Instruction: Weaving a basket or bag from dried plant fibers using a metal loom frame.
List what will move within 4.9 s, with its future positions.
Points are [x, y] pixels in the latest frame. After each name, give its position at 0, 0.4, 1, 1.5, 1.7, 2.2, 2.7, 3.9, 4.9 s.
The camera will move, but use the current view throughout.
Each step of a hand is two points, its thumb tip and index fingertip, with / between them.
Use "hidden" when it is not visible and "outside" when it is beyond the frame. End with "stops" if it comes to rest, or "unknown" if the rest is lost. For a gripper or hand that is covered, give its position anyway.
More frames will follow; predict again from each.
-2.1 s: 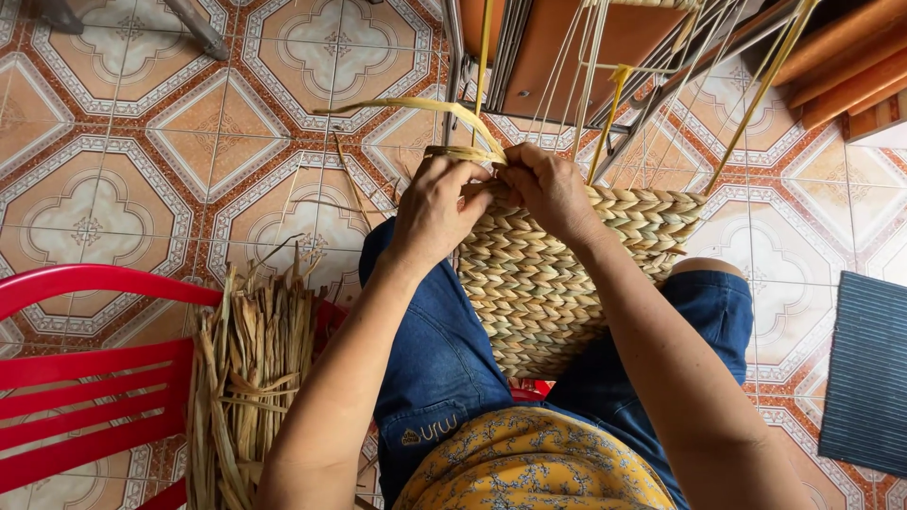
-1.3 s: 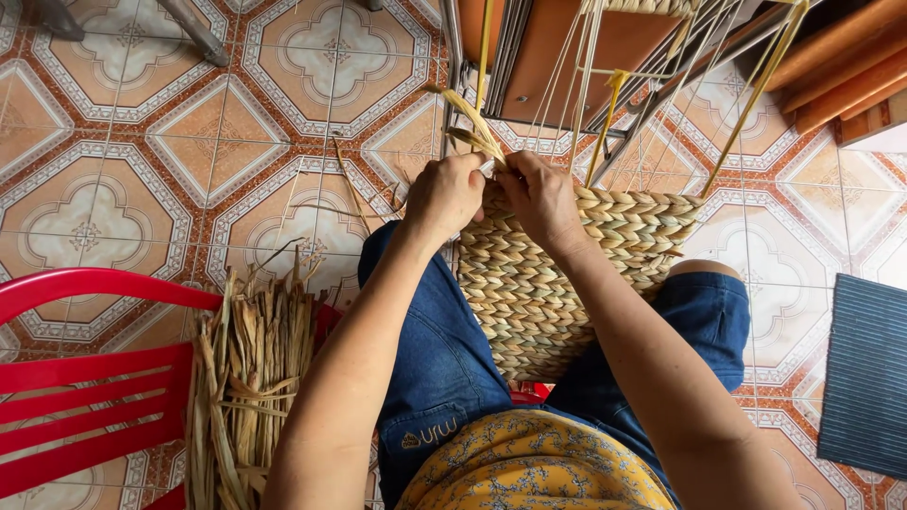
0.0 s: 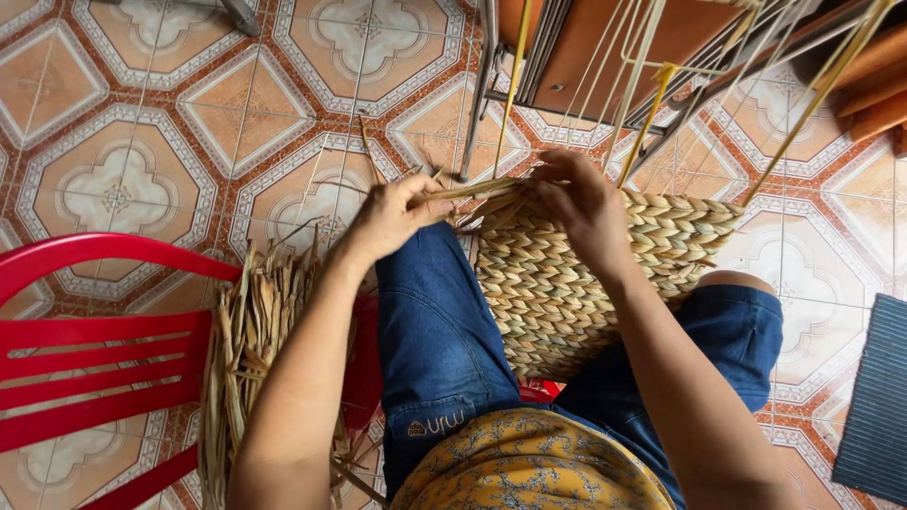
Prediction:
woven fiber panel on yellow metal frame: [581, 258] [594, 245] stops
thin pale stick: [300, 210] [309, 194] [315, 149] [330, 97] [367, 3] [543, 152] [557, 195] [573, 130] [574, 157]
left hand: [449, 206]/[445, 200] [306, 208]/[299, 218] [307, 170]/[304, 155] [329, 105]/[328, 106] [363, 14]/[374, 7] [558, 226]/[580, 223] [556, 264]/[549, 247] [557, 227]/[565, 211] [555, 231]/[563, 214]
right hand: [549, 184]/[545, 161] [622, 265]/[614, 255] [612, 272]/[603, 264] [608, 274]/[598, 266] [610, 270]/[598, 262] [575, 302]/[555, 290] [561, 294]/[556, 284] [659, 243]/[653, 229] [680, 274]/[718, 218]

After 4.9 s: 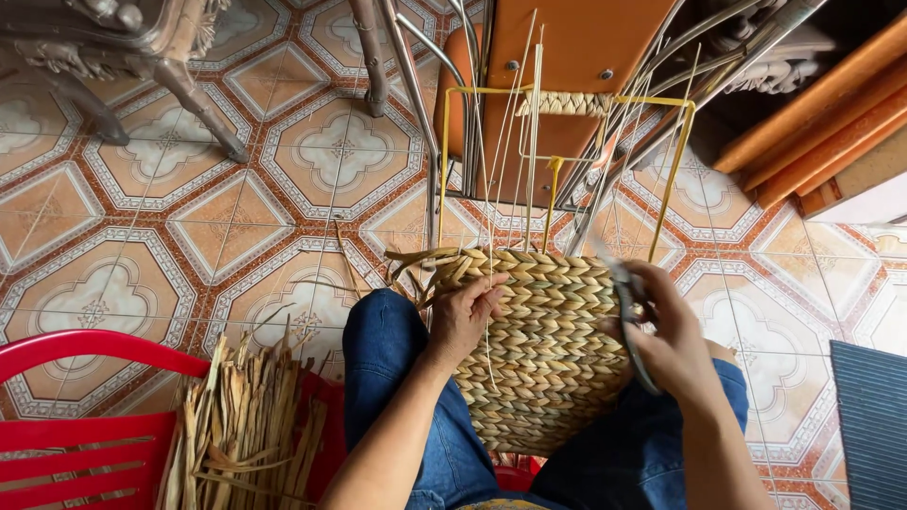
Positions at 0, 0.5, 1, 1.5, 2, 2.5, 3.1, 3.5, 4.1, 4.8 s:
black-handled scissors: [625, 295] [556, 182] [547, 143] [538, 132] [551, 223] [562, 351] [579, 345] [578, 344] [580, 339] hidden
thin pale stick: [490, 227] [461, 211] [464, 183] [469, 168] [496, 183] [486, 186] [473, 206] [487, 208] [487, 200] [452, 178]
left hand: [500, 291]/[505, 276] [481, 277]/[488, 274] [466, 235]/[459, 229] [468, 243]/[462, 239] [484, 341]/[478, 340] [436, 271]/[503, 252] [500, 273]/[504, 268] [505, 271]/[509, 272] [508, 257]/[522, 259] [487, 257]/[486, 249]
right hand: [604, 318]/[628, 267] [551, 224]/[565, 171] [537, 176]/[550, 125] [534, 164]/[549, 122] [549, 238]/[541, 209] [561, 374]/[547, 330] [578, 368]/[574, 328] [577, 381]/[572, 328] [591, 370]/[574, 337] [612, 297]/[619, 287]

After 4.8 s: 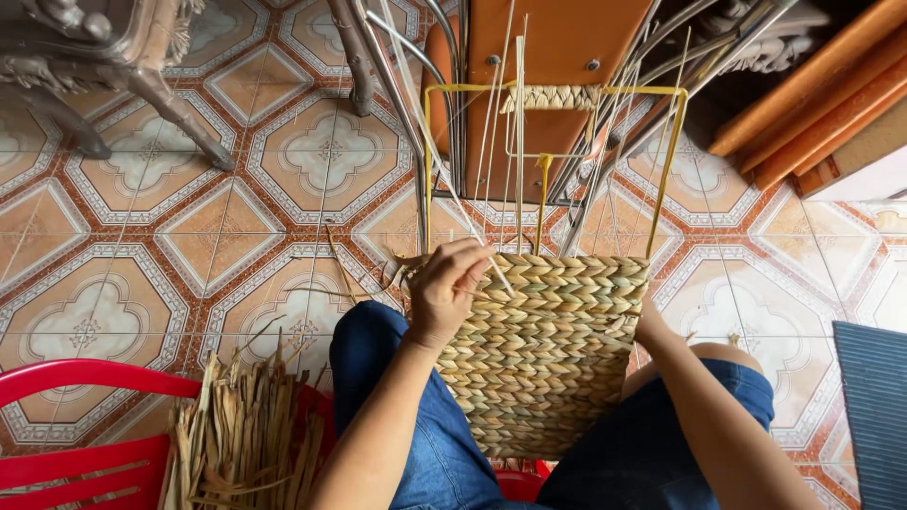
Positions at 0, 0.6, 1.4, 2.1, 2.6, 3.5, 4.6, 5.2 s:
woven fiber panel on yellow metal frame: [541, 303] [541, 303] [541, 303] [541, 303] [541, 303] [541, 303] [509, 293] [515, 289]
thin pale stick: [446, 177] [483, 177] [583, 323] [580, 308] [684, 175] [575, 197] [470, 131] [479, 132]
thin pale stick: hidden hidden hidden hidden [318, 193] hidden [183, 412] [183, 412]
dried fiber weaving strands: [411, 264] [411, 264] [411, 264] [411, 264] [411, 264] [411, 264] [395, 250] [419, 246]
left hand: [486, 259]/[485, 250] [494, 258]/[484, 246] [534, 297]/[528, 292] [509, 278]/[514, 263] [367, 269]/[353, 262] unknown
right hand: [616, 289]/[623, 279] [625, 290]/[624, 280] [551, 292]/[539, 261] [510, 304]/[502, 290] [625, 220]/[611, 209] [557, 223]/[552, 226] [470, 154]/[468, 164] [459, 188]/[457, 184]

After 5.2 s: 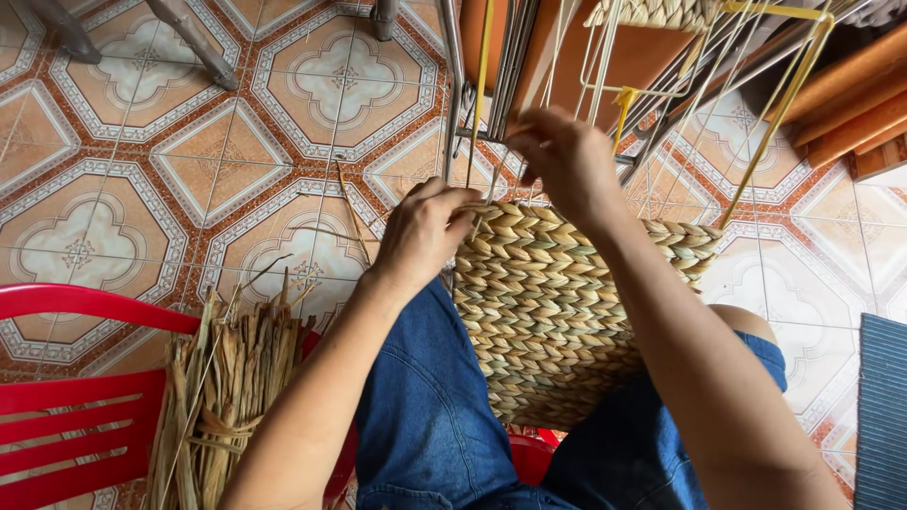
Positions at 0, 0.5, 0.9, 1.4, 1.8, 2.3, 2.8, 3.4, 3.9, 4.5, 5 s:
woven fiber panel on yellow metal frame: [572, 266] [584, 268] [590, 270] [592, 268] [589, 268] [584, 265] [586, 256] [572, 269] [584, 279] stops
dried fiber weaving strands: [468, 208] [459, 207] [433, 151] [455, 138] [450, 169] [484, 165] [408, 193] [422, 211] [407, 197] [407, 193] [478, 203]
left hand: [468, 215]/[473, 197] [461, 216]/[455, 200] [468, 203]/[457, 197] [469, 166]/[485, 156] [469, 181]/[482, 173] [441, 179]/[451, 180] [328, 170]/[339, 173] [476, 278]/[473, 261] [471, 235]/[467, 233] [456, 208]/[459, 207] [473, 204]/[487, 200]
right hand: [512, 146]/[508, 141] [469, 212]/[472, 186] [493, 191]/[498, 185] [493, 167]/[498, 177] [488, 181]/[494, 182] [529, 182]/[531, 151] [581, 156]/[571, 140] [451, 202]/[475, 198] [440, 174]/[456, 175] [436, 178]/[449, 171] [509, 195]/[508, 172]

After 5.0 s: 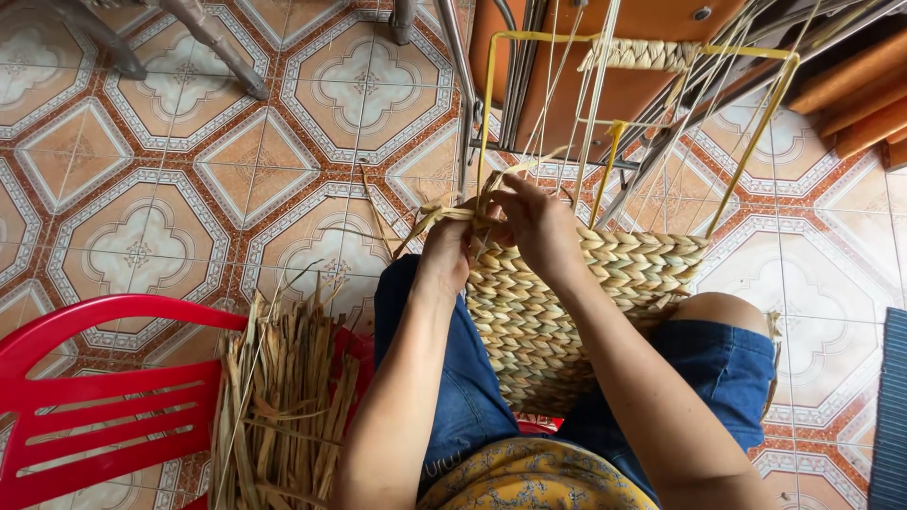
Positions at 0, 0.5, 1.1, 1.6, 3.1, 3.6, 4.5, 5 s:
thin pale stick: [550, 99] [550, 99] [550, 99] [550, 99] [550, 99] [550, 99] [550, 99] [521, 111]
dried fiber weaving strands: [475, 205] [493, 199] [462, 230] [485, 226] [525, 212] [527, 226] [550, 163] [540, 211]
left hand: [472, 205]/[486, 201] [452, 204]/[472, 207] [480, 223]/[491, 211] [491, 211]/[488, 196] [491, 201]/[493, 197] stops
right hand: [503, 199]/[503, 176] [504, 194]/[509, 160] [496, 295]/[493, 276] [548, 306]/[536, 282] [500, 242]/[492, 202] [531, 251]/[529, 203] [538, 222]/[535, 206] [529, 218]/[532, 193]

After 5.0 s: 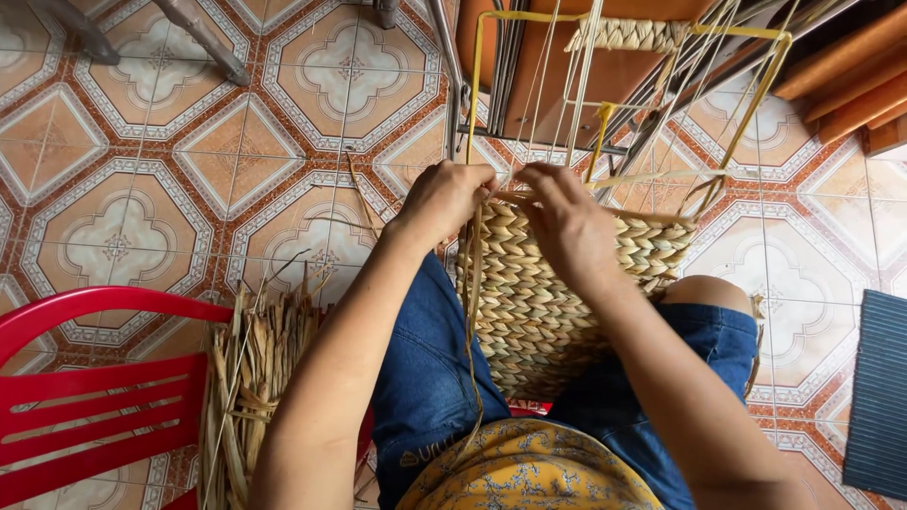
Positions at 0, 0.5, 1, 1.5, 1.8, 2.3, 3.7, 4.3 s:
thin pale stick: [508, 105] [475, 102] [479, 105] [458, 88] [446, 78] hidden hidden hidden
dried fiber weaving strands: [531, 198] [524, 209] [520, 212] [536, 172] [532, 166] [533, 204] [550, 166] [558, 198]
left hand: [484, 184]/[490, 190] [482, 185]/[489, 186] [481, 183]/[482, 182] [498, 194]/[487, 190] [492, 194]/[491, 187] [503, 195]/[508, 194] [513, 200]/[505, 201] [517, 200]/[524, 199]
right hand: [520, 206]/[522, 181] [550, 219]/[575, 228] [477, 256]/[473, 261] [581, 170]/[583, 162] [523, 180]/[524, 186] [542, 212]/[546, 194] [542, 205]/[541, 195] [595, 203]/[577, 197]

